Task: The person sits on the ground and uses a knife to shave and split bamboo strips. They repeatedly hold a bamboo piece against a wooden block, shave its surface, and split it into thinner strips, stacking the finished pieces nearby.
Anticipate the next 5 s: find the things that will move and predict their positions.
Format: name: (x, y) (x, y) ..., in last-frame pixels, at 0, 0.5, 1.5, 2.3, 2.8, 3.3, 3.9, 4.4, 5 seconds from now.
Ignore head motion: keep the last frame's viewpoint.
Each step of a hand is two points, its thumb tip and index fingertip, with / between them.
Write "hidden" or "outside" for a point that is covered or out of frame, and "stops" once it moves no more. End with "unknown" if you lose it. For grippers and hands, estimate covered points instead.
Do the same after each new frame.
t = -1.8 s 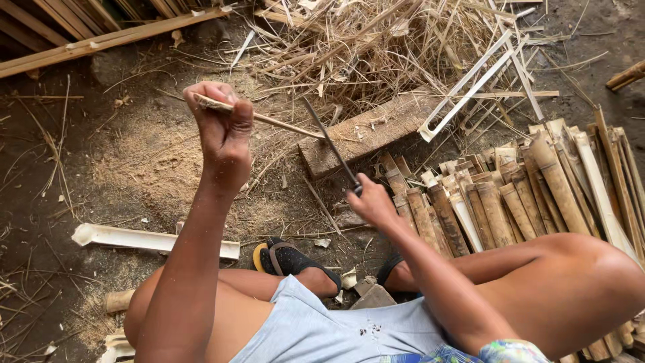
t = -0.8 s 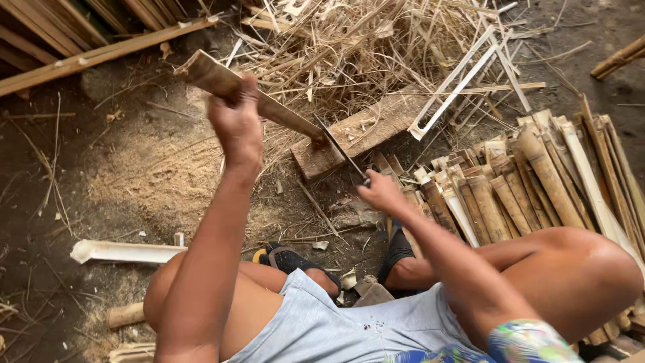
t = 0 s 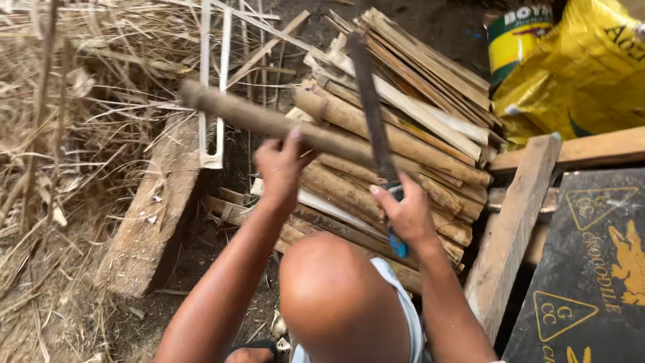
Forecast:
machete with blue handle: (378, 141) (315, 150) outside outside (173, 312) (203, 299) (149, 332) outside outside
tan bamboo slat: (300, 131) (387, 129) hidden hidden hidden hidden hidden hidden hidden
round white bamboo node chip: hidden hidden outside outside (170, 291) (182, 213) stops
left hand: (295, 131)/(301, 134) (278, 181)/(281, 176) outside outside outside outside outside outside outside
right hand: (375, 187)/(379, 175) (341, 185)/(347, 167) outside outside (212, 332)/(220, 319) (233, 311)/(240, 297) outside/(194, 335) outside outside

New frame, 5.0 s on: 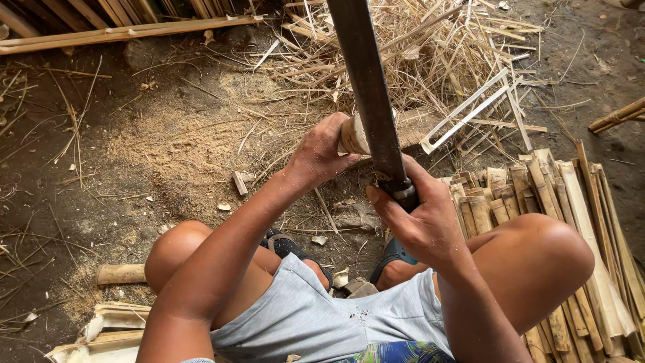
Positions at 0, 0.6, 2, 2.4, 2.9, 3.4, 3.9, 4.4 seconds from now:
machete with blue handle: (375, 106) (384, 104) (407, 76) (390, 109) (357, 132) (343, 156) (335, 159) (330, 160)
bamboo slat with white inner face: (353, 136) (362, 135) (372, 102) (380, 95) (369, 89) (362, 91) (360, 92) (284, 97)
thin bamboo strip: hidden hidden hidden hidden hidden (420, 12) (407, 70) (339, 39)
left hand: (358, 158)/(352, 129) (365, 155)/(357, 137) outside outside (345, 45)/(330, 65) (334, 90)/(323, 108) (333, 66)/(335, 74) (268, 34)/(266, 54)
right hand: (371, 191)/(375, 173) (382, 186)/(401, 185) (441, 154)/(450, 144) (401, 156)/(409, 142) (374, 167)/(378, 153) (358, 190)/(361, 175) (347, 191)/(353, 184) (334, 197)/(341, 192)

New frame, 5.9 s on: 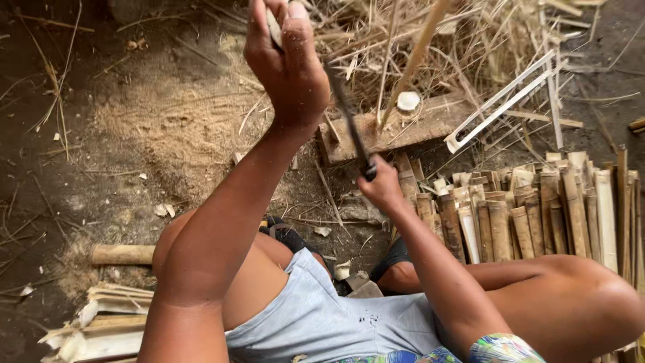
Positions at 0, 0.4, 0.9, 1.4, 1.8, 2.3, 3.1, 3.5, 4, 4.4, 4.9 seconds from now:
machete with blue handle: (353, 131) (404, 129) (363, 156) (312, 136) (326, 129) (340, 148) (339, 149) (361, 143) (371, 154) (330, 132) (337, 141)
bamboo slat with white inner face: (302, 81) (321, 99) (322, 108) (329, 124) (309, 111) (302, 107) (332, 131) (302, 121) (304, 112) (340, 110) (312, 106)
left hand: (287, 16)/(298, 18) (292, 33)/(304, 47) (298, 65)/(290, 88) (301, 99)/(299, 114) (272, 70)/(273, 92) (253, 56)/(257, 73) (318, 117)/(299, 136) (275, 96)/(263, 120) (264, 78)/(280, 90) (334, 112)/(324, 108) (289, 95)/(275, 91)
right hand: (359, 178)/(362, 174) (402, 164)/(408, 165) (364, 196)/(375, 196) (349, 213)/(358, 205) (344, 200)/(349, 198) (354, 182)/(361, 184) (373, 214)/(381, 208) (375, 176)/(381, 179) (377, 185)/(386, 190) (362, 217)/(369, 216) (349, 185)/(354, 187)

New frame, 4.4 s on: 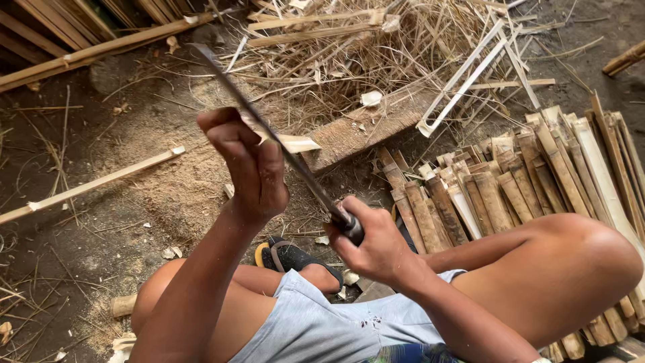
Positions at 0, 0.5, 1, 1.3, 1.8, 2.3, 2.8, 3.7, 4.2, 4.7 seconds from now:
machete with blue handle: (287, 156) (311, 157) (302, 158) (307, 153) (332, 166) (321, 165) (287, 146) (351, 172) (347, 171) (309, 172)
bamboo slat with white inner face: (277, 141) (251, 143) (257, 148) (255, 136) (257, 132) (268, 143) (258, 136) (275, 188) (263, 126) (263, 151)
left hand: (270, 146)/(262, 143) (221, 139)/(212, 137) (240, 155)/(220, 148) (227, 139)/(211, 133) (223, 119)/(212, 113) (261, 124)/(242, 132) (240, 122)/(220, 129) (291, 158)/(298, 165) (292, 118)/(292, 109) (199, 134)/(219, 147)
right hand: (337, 234)/(345, 230) (331, 198)/(338, 198) (330, 202)/(338, 199) (339, 205)/(346, 200) (345, 204)/(352, 204) (344, 221)/(352, 219) (328, 215)/(339, 213) (370, 210)/(375, 210) (354, 204)/(361, 200) (324, 203)/(329, 199)

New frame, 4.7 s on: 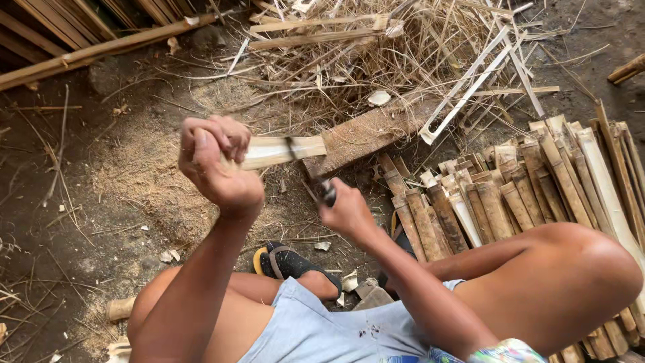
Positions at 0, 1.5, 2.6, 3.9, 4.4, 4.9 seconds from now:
machete with blue handle: (310, 173) (344, 165) (310, 146) (629, 149) (600, 217) (336, 139)
bamboo slat with white inner face: (264, 152) (268, 142) (251, 119) (462, 131) (577, 242) hidden
left hand: (202, 135)/(221, 148) (205, 105)/(235, 121) (235, 82)/(221, 92) (457, 131)/(452, 138) (518, 217)/(508, 214) (273, 176)/(274, 174)
right hand: (325, 204)/(330, 200) (359, 202)/(361, 198) (328, 202)/(334, 199) (584, 223)/(600, 228) (553, 258)/(559, 264) (375, 164)/(390, 155)

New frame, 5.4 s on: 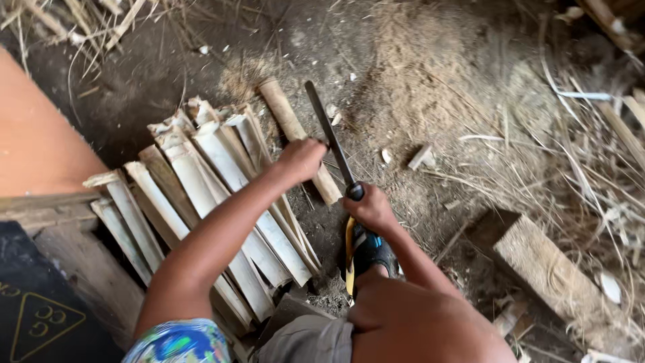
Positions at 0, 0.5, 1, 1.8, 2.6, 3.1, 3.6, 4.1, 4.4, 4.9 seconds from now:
machete with blue handle: (338, 153) (359, 145) (375, 154) (375, 154) (375, 154) (375, 154) (375, 154) (375, 154) (375, 154) (387, 136)
brown bamboo piece: (298, 137) (298, 137) (283, 140) (276, 181) (295, 177) (311, 158) (356, 117) (345, 116) (346, 102) hidden
bundle of split bamboo slats: (242, 197) (242, 197) (242, 204) (245, 212) (283, 204) (301, 196) (338, 148) (323, 148) (331, 133) (323, 111)
left hand: (310, 159)/(314, 162) (251, 162)/(239, 152) (263, 196)/(226, 184) (219, 180)/(175, 180) (272, 206)/(230, 212) (288, 203)/(245, 208) (329, 161)/(287, 151) (301, 189)/(291, 180) (330, 171)/(325, 169) (356, 184)/(366, 154)
right hand: (345, 202)/(352, 201) (364, 189)/(383, 183) (313, 180)/(326, 165) (299, 220)/(303, 211) (305, 211)/(300, 216) (333, 198)/(322, 209) (356, 168)/(389, 160) (332, 171)/(370, 142) (348, 169)/(368, 133) (391, 170)/(410, 163)

